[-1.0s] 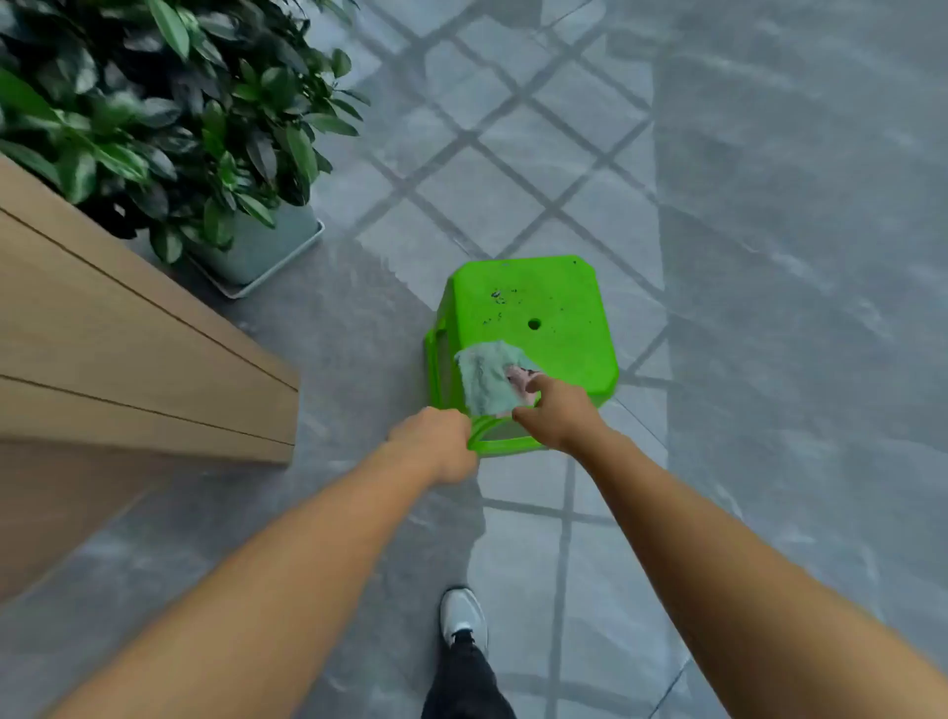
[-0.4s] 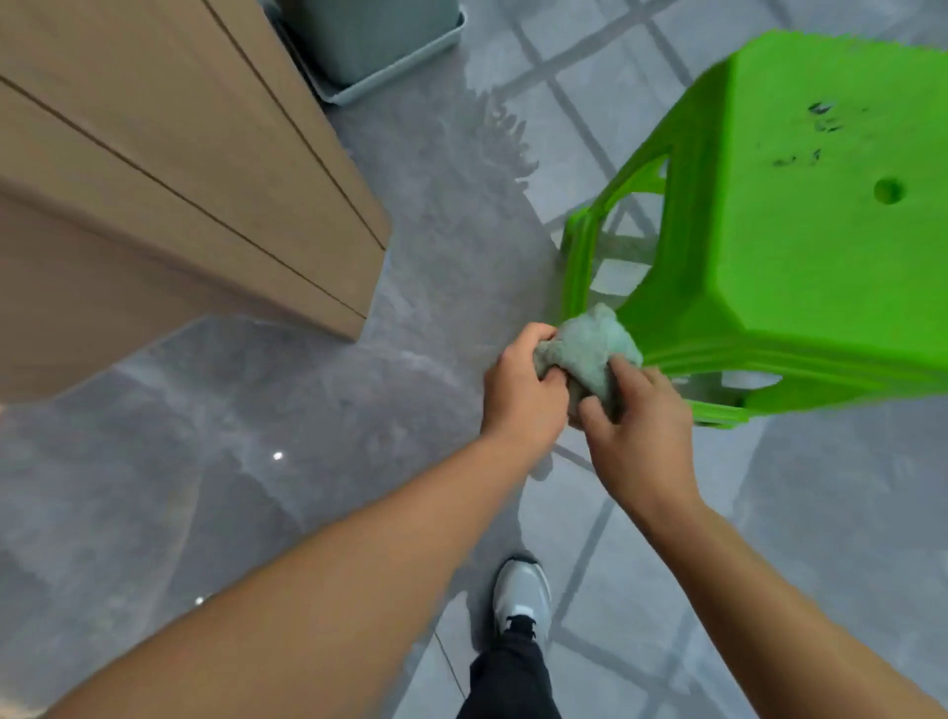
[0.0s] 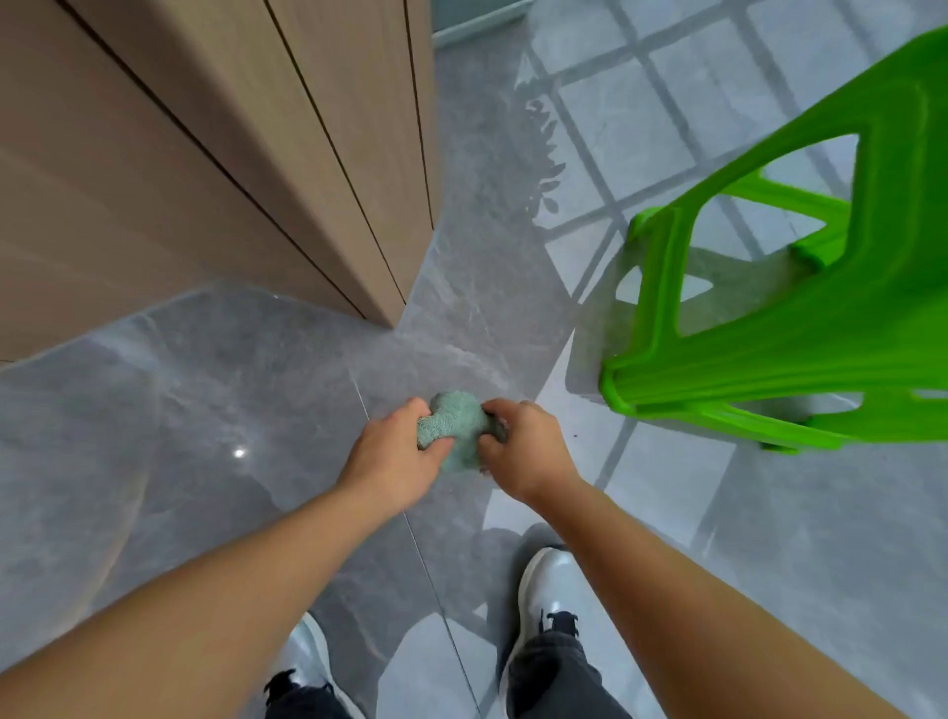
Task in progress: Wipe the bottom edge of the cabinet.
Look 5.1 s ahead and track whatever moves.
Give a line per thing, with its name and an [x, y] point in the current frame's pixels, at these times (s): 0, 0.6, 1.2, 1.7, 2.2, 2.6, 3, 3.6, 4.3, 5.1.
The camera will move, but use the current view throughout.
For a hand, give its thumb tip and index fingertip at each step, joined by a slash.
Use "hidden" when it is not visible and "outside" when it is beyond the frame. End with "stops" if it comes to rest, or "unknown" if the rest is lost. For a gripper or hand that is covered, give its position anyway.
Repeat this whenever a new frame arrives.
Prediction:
green and pink rag: [459, 427] [455, 372] [444, 275] [422, 328] [432, 296] [470, 238] [411, 352] [227, 326] [243, 325] [340, 361]
left hand: [450, 435]/[426, 434] [445, 379]/[425, 381] [420, 374]/[363, 343] [423, 379]/[360, 342] [420, 384]/[361, 345] [417, 388]/[355, 349] [370, 399]/[318, 380] [334, 426]/[297, 407] stops
right hand: [490, 436]/[482, 420] [485, 373]/[470, 355] [418, 289]/[438, 235] [399, 345]/[413, 293] [411, 316]/[431, 267] [446, 244]/[474, 206] [393, 374]/[404, 323] [228, 349]/[206, 305] [239, 351]/[227, 301] [346, 390]/[320, 347]

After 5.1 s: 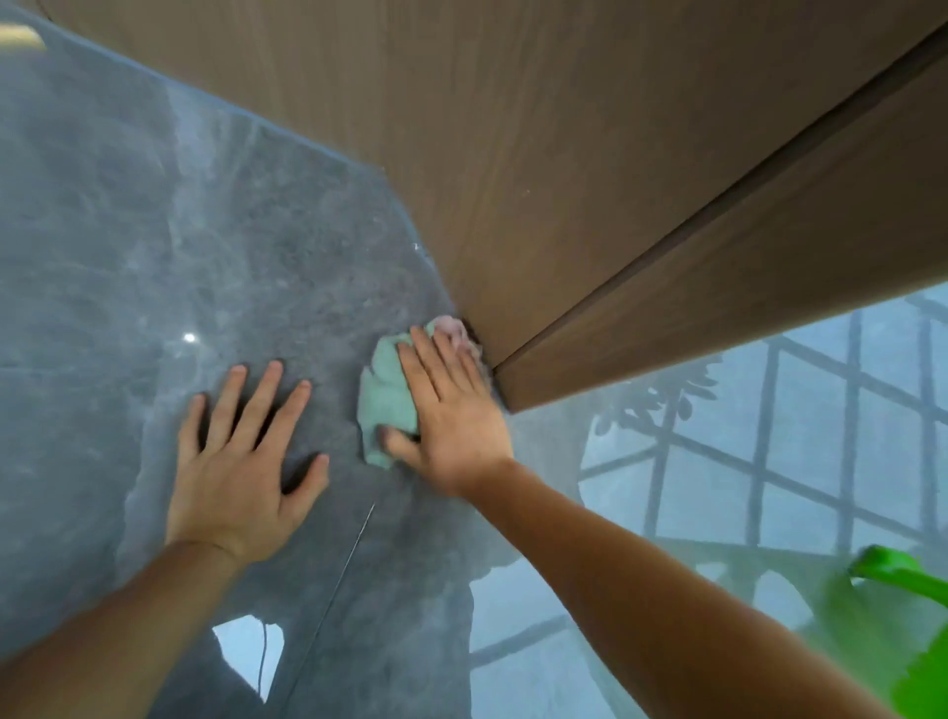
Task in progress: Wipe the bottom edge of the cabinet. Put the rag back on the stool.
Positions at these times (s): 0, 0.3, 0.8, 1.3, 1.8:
green and pink rag: [415, 388] [542, 464] [726, 400] [337, 563] hidden
left hand: [318, 456]/[295, 385] [316, 454]/[296, 383] [312, 454]/[291, 383] [339, 476]/[353, 528] unknown
right hand: [384, 432]/[410, 349] [546, 505]/[518, 432] [698, 394]/[750, 384] [313, 553]/[338, 518] unknown

